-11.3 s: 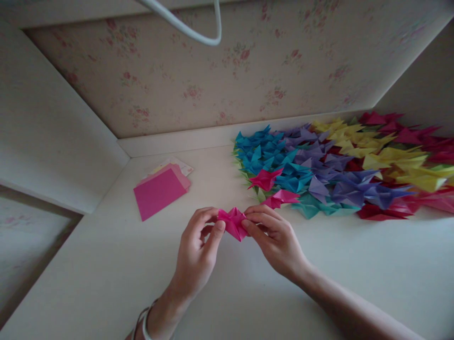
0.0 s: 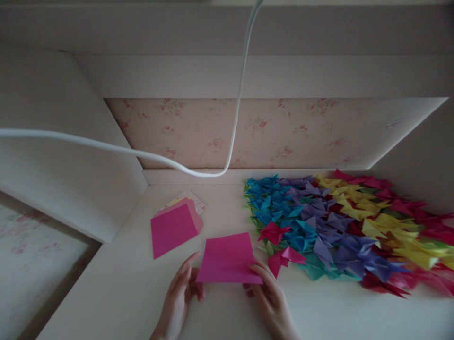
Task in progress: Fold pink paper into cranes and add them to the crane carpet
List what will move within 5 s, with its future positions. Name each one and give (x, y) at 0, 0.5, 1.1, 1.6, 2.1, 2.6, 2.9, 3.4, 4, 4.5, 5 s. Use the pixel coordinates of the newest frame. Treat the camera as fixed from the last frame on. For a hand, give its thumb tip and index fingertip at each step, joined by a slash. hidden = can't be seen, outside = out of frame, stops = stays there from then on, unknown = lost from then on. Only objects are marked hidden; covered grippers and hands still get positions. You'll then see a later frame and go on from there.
pink paper sheet: (228, 260) (231, 265) (233, 270) (236, 266) (238, 263) (239, 277) (233, 287) (228, 278) (228, 282) stops
left hand: (191, 265)/(199, 251) (212, 279)/(208, 269) (214, 273)/(209, 255) (219, 276)/(218, 264) (220, 271)/(224, 259) (228, 275)/(232, 266) (231, 275)/(233, 257) (220, 263)/(221, 248) (221, 265)/(222, 251) (224, 267)/(227, 256) (224, 268)/(226, 255)
right hand: (253, 281)/(248, 267) (260, 282)/(252, 267) (255, 287)/(251, 266) (262, 280)/(255, 266) (262, 264)/(259, 274) (254, 261)/(256, 251) (244, 260)/(246, 252) (242, 261)/(240, 249) (241, 260)/(239, 248) (240, 260)/(235, 255) (241, 258)/(236, 259)

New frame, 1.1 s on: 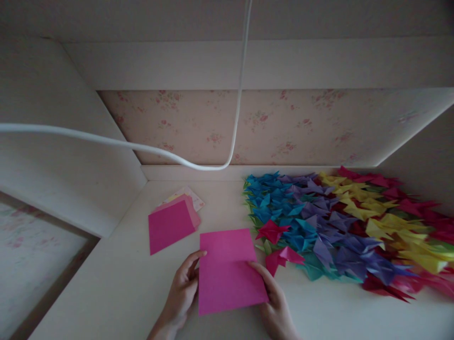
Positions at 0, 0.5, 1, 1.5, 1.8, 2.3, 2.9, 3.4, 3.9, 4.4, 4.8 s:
pink paper sheet: (229, 269) (231, 266) (233, 263) (234, 276) (228, 287) (223, 277) (223, 281) (227, 283) stops
left hand: (209, 272)/(205, 253) (214, 275)/(213, 263) (214, 271)/(219, 258) (223, 275)/(228, 266) (226, 275)/(229, 256) (216, 262)/(218, 246) (217, 264)/(218, 250) (220, 266)/(223, 254) stops
right hand: (251, 286)/(247, 265) (257, 281)/(251, 266) (257, 265)/(255, 275) (249, 261)/(253, 250) (240, 260)/(242, 251) (238, 261)/(237, 248) (237, 259)/(235, 247) (236, 259)/(231, 254) (237, 257)/(232, 258) (242, 255)/(238, 265) (244, 253)/(241, 266)

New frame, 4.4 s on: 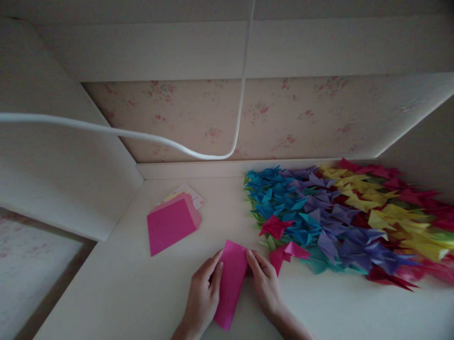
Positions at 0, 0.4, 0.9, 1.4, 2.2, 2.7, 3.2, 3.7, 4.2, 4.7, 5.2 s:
pink paper sheet: (231, 282) (232, 283) (232, 285) (234, 287) (232, 288) (233, 288) (231, 286) (227, 285) (225, 284) (222, 277) (226, 281)
left hand: (222, 264)/(226, 251) (222, 266)/(228, 252) (221, 269)/(227, 252) (223, 271)/(229, 255) (222, 270)/(228, 254) (222, 269)/(228, 255) (220, 269)/(225, 253) (217, 268)/(222, 253) (214, 268)/(218, 252) (208, 264)/(210, 250) (213, 265)/(216, 252)
right hand: (247, 252)/(242, 263) (248, 251)/(246, 263) (235, 262)/(234, 263) (251, 250)/(247, 265) (246, 256)/(242, 273) (248, 255)/(246, 271) (241, 263)/(241, 283) (235, 272)/(238, 291) (231, 280)/(232, 299) (224, 293)/(224, 310) (225, 289)/(230, 312)

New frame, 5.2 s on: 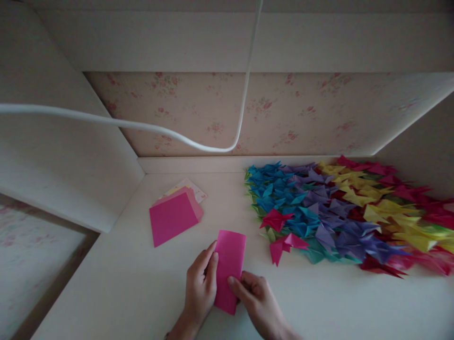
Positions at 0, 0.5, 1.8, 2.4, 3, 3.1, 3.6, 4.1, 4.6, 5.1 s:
pink paper sheet: (228, 269) (232, 273) (230, 271) (230, 272) (221, 264) (221, 264) (232, 259) (245, 276) (231, 259) (235, 258)
left hand: (216, 255)/(219, 242) (220, 257)/(224, 245) (219, 254)/(223, 242) (218, 255)/(222, 243) (207, 251)/(208, 239) (207, 251)/(208, 239) (224, 262)/(227, 272) (238, 277)/(243, 289) (223, 264)/(224, 281) (217, 256)/(223, 256)
right hand: (228, 276)/(232, 297) (245, 241)/(244, 258) (240, 246)/(234, 261) (244, 240)/(239, 254) (221, 291)/(220, 312) (219, 293)/(220, 314) (232, 280)/(232, 302) (259, 230)/(252, 238) (239, 277)/(233, 298) (248, 278)/(238, 287)

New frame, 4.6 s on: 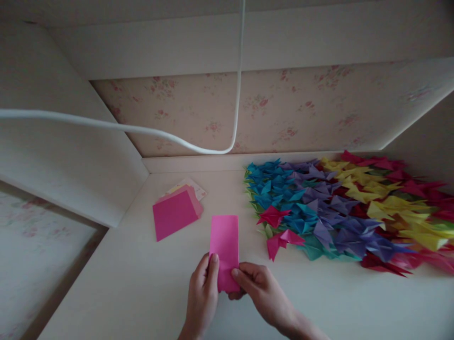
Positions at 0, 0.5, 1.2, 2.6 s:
pink paper sheet: (226, 252) (229, 251) (232, 268) (236, 286)
left hand: (218, 257)/(219, 273) (212, 249)/(219, 250) (218, 254)/(213, 238) (224, 268)/(228, 268)
right hand: (231, 269)/(227, 289) (239, 270)/(232, 279) (249, 271)/(238, 261) (242, 264)/(240, 271)

